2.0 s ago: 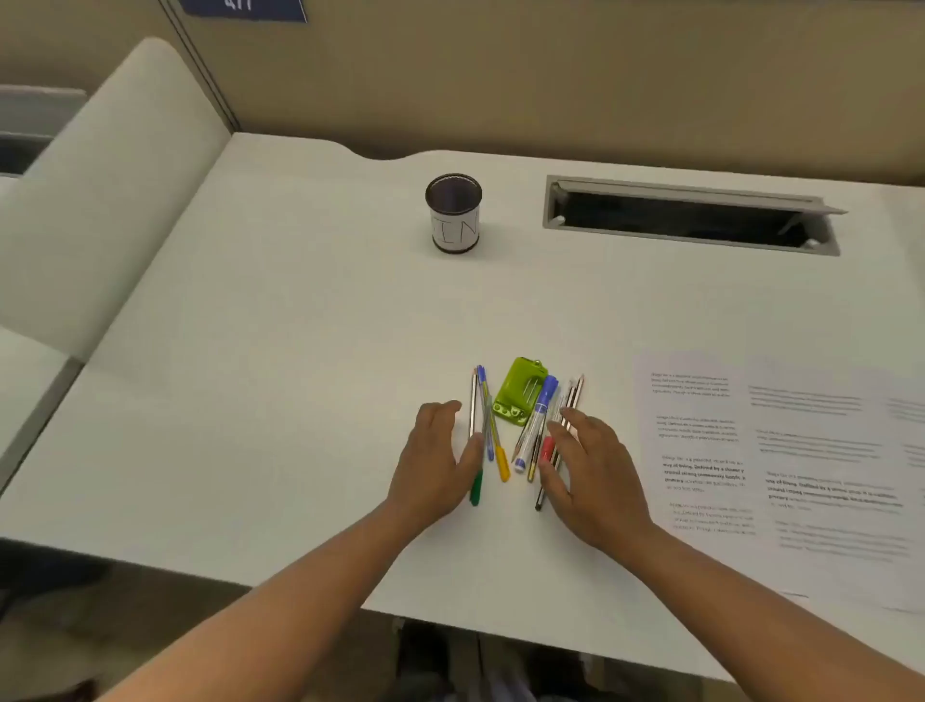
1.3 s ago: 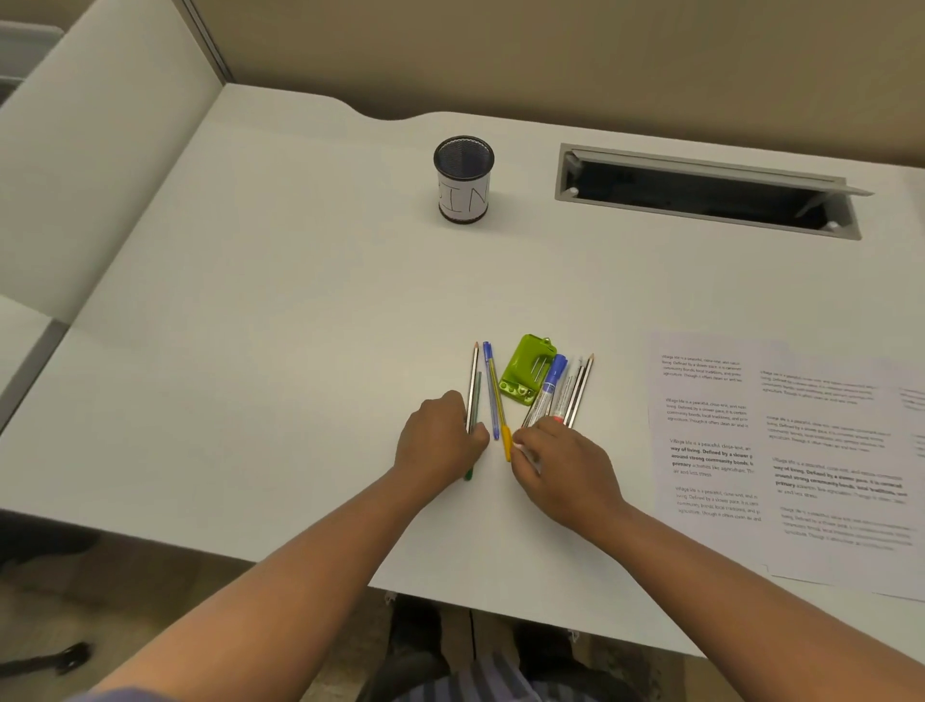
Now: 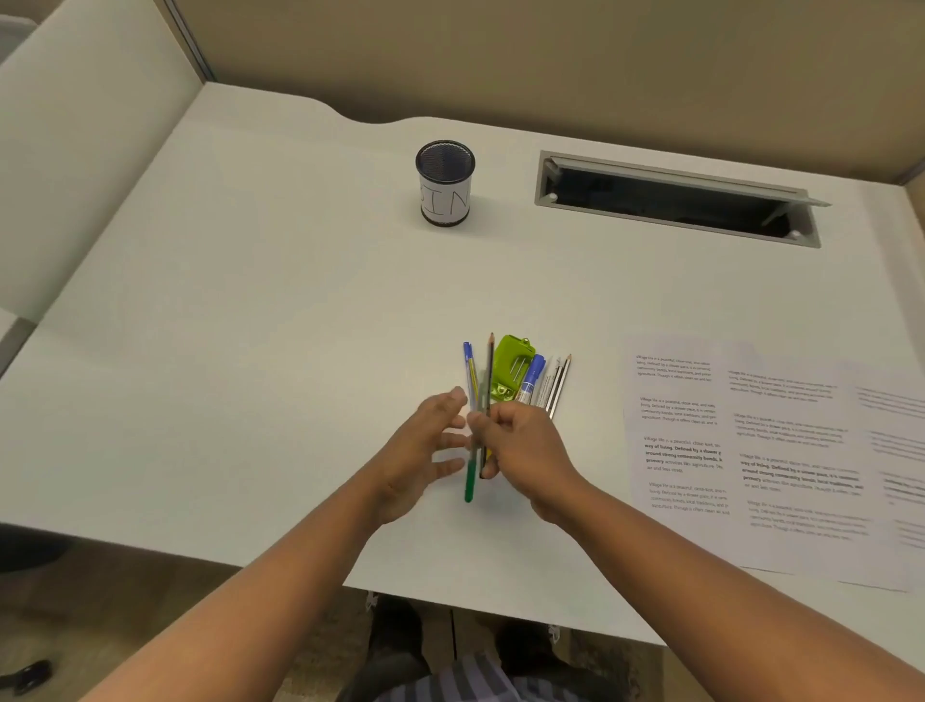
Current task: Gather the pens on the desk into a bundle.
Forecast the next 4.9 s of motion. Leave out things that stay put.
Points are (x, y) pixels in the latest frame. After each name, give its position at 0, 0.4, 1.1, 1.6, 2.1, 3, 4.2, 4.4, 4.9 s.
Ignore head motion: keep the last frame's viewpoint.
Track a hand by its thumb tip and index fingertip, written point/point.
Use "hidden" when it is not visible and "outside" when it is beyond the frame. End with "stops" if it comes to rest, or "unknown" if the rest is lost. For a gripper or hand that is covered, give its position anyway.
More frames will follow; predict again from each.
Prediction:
bundle of pens and pencils: (481, 420) (464, 427) (453, 448) (448, 447) (453, 446) (465, 443) (466, 448) (466, 446) (448, 447)
left hand: (471, 396)/(483, 409) (459, 394)/(488, 392) (452, 409)/(463, 414) (444, 409)/(457, 413) (451, 408)/(465, 411) (458, 379)/(485, 401) (473, 390)/(486, 404) (473, 392)/(493, 399) (459, 420)/(462, 407)
right hand: (475, 411)/(473, 434) (466, 427)/(467, 440) (559, 404)/(566, 411) (557, 427)/(579, 430) (569, 436)/(592, 442) (465, 451)/(483, 464) (486, 419)/(507, 432) (459, 434)/(480, 445) (515, 396)/(542, 409)

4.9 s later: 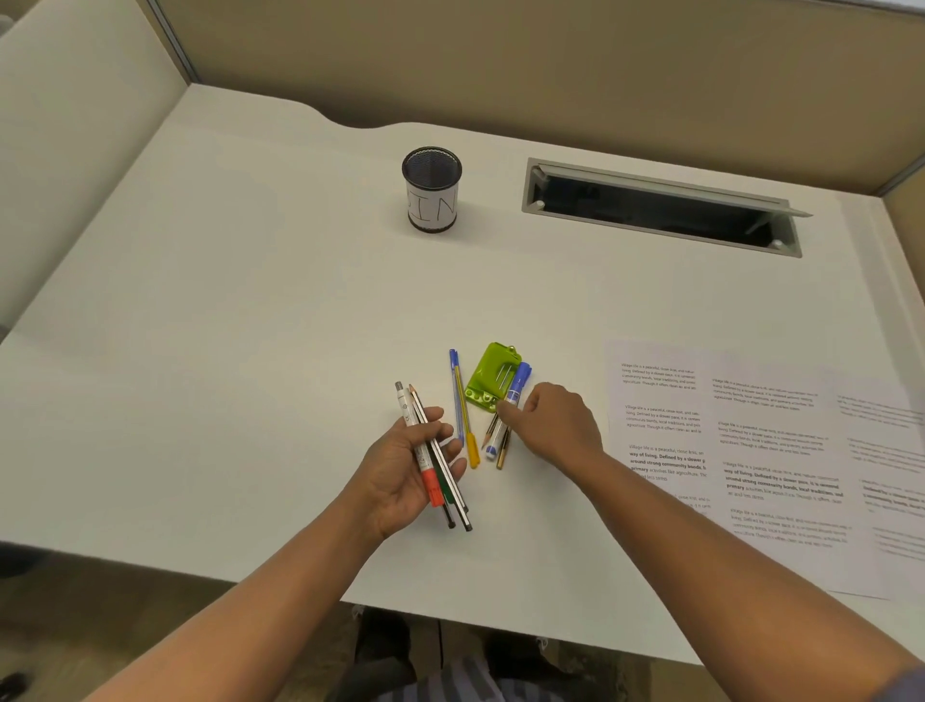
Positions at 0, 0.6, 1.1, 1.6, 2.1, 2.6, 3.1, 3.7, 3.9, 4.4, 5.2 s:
bundle of pens and pencils: (432, 456) (435, 455) (434, 450) (425, 461) (439, 461) (433, 457) (418, 449) (418, 449) (403, 451) (391, 456) (395, 441)
left hand: (443, 429)/(446, 416) (445, 411)/(452, 420) (452, 401)/(458, 413) (439, 422)/(440, 422) (447, 405)/(465, 417) (448, 412)/(455, 417) (442, 419)/(436, 417) (415, 381)/(442, 408) (421, 406)/(423, 419) (408, 412)/(410, 424) (413, 398)/(417, 404)
right hand: (500, 404)/(527, 417) (497, 419)/(518, 436) (437, 445)/(459, 462) (513, 424)/(531, 434) (455, 445)/(473, 458) (446, 439)/(461, 456) (496, 426)/(516, 435) (428, 416)/(449, 437) (459, 413)/(481, 424) (455, 436)/(470, 440) (397, 432)/(419, 443)

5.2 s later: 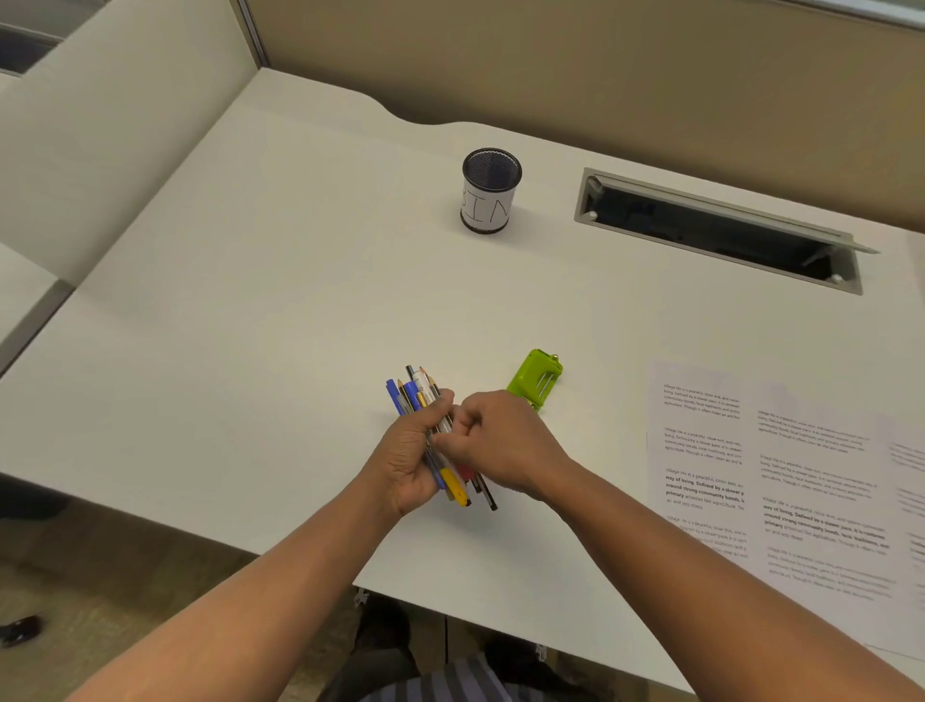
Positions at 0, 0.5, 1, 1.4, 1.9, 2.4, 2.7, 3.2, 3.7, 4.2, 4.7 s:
bundle of pens and pencils: (437, 437) (433, 405) (388, 374) (295, 347) (281, 323) stops
left hand: (458, 396)/(461, 402) (459, 367)/(453, 372) (394, 340)/(390, 348) (266, 314)/(276, 318) (223, 314)/(222, 309) (259, 315)/(227, 315) (265, 308)/(212, 309) (259, 309)/(205, 296) (251, 311)/(209, 301) (248, 318)/(204, 303) (247, 320)/(198, 291)
right hand: (441, 428)/(461, 442) (486, 398)/(450, 410) (400, 363)/(381, 370) (257, 346)/(231, 325) (235, 327)/(226, 314) (265, 258)/(232, 254) (259, 254)/(233, 258) (221, 288)/(205, 295) (246, 304)/(211, 274) (246, 312)/(223, 272) (254, 313)/(235, 274)

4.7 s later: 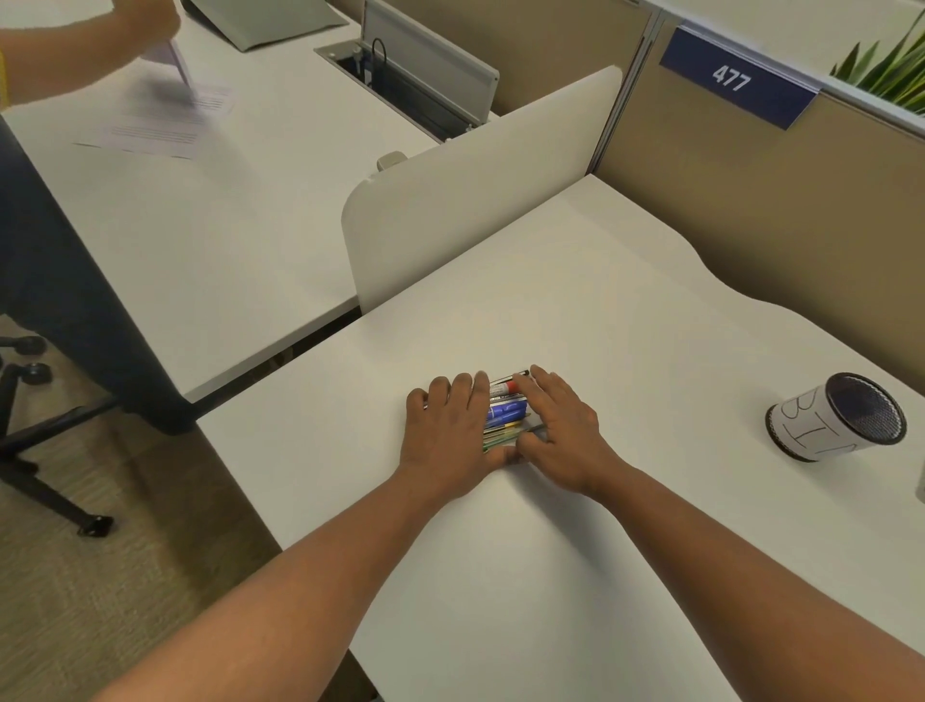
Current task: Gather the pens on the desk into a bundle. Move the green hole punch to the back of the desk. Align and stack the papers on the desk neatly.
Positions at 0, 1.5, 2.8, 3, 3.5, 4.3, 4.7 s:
left hand: (520, 441)/(473, 375) outside outside outside outside outside outside
right hand: (527, 435)/(517, 377) outside/(891, 692) outside outside outside outside outside

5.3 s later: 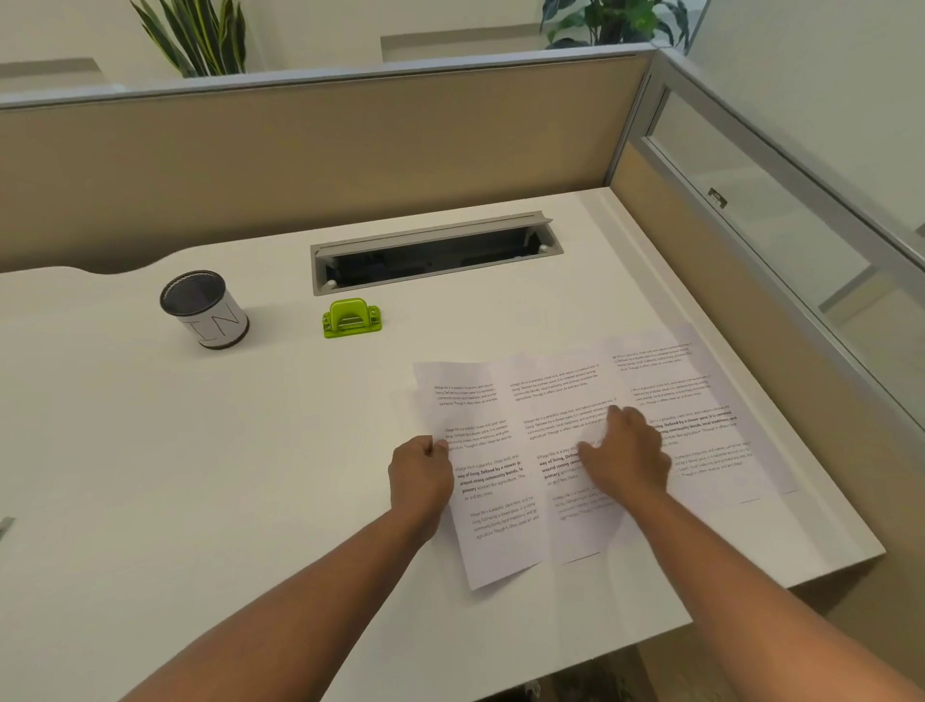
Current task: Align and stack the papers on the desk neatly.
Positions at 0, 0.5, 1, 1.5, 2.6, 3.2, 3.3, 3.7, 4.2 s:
printed paper sheet: (487, 466) (484, 469) (482, 463) (398, 456) (293, 429) (384, 381) (388, 383) (405, 408) (470, 420)
printed paper sheet: (581, 446) (581, 453) (589, 447) (558, 439) (386, 394) (374, 376) (377, 378) (398, 406) (469, 421)
left hand: (437, 443)/(449, 464) (434, 443)/(444, 463) (427, 439)/(447, 440) (315, 427)/(339, 421) (247, 417)/(270, 404) (258, 407)/(270, 391) (259, 410)/(274, 394) (306, 439)/(317, 420) (415, 415)/(428, 407)
right hand: (583, 445)/(615, 420) (602, 455)/(645, 434) (613, 427)/(641, 395) (604, 401)/(598, 396) (426, 379)/(426, 363) (412, 403)/(407, 377) (415, 408)/(410, 379) (426, 434)/(424, 403) (600, 394)/(610, 384)

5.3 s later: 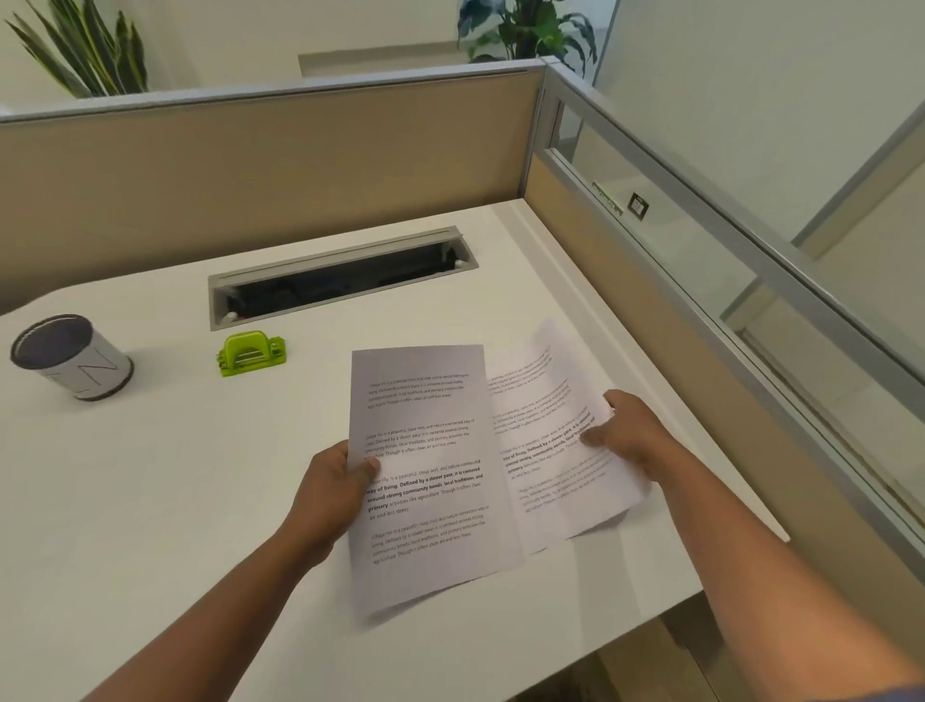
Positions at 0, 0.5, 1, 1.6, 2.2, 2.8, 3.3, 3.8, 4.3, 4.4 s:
printed paper sheet: (426, 475) (280, 477) (129, 490) (175, 459) (201, 486) (206, 471) (207, 474) (226, 478) (220, 465) (175, 450)
printed paper sheet: (426, 475) (280, 477) (129, 490) (175, 459) (201, 486) (206, 471) (207, 474) (226, 478) (220, 465) (175, 450)
printed paper sheet: (556, 441) (446, 375) (280, 382) (195, 420) (222, 478) (225, 464) (226, 466) (243, 470) (237, 458) (193, 444)
left hand: (370, 460)/(384, 451) (208, 475)/(229, 467) (78, 490)/(100, 466) (3, 450)/(81, 428) (98, 497)/(106, 463) (127, 510)/(142, 483) (127, 506)/(137, 481) (151, 517)/(156, 489) (132, 506)/(147, 494) (113, 505)/(124, 488)
right hand: (588, 435)/(591, 418) (492, 344)/(474, 342) (345, 355)/(331, 350) (269, 425)/(268, 396) (270, 468)/(263, 439) (275, 479)/(248, 472) (279, 482)/(251, 472) (282, 498)/(271, 497) (282, 490)/(277, 474) (282, 480)/(285, 468)

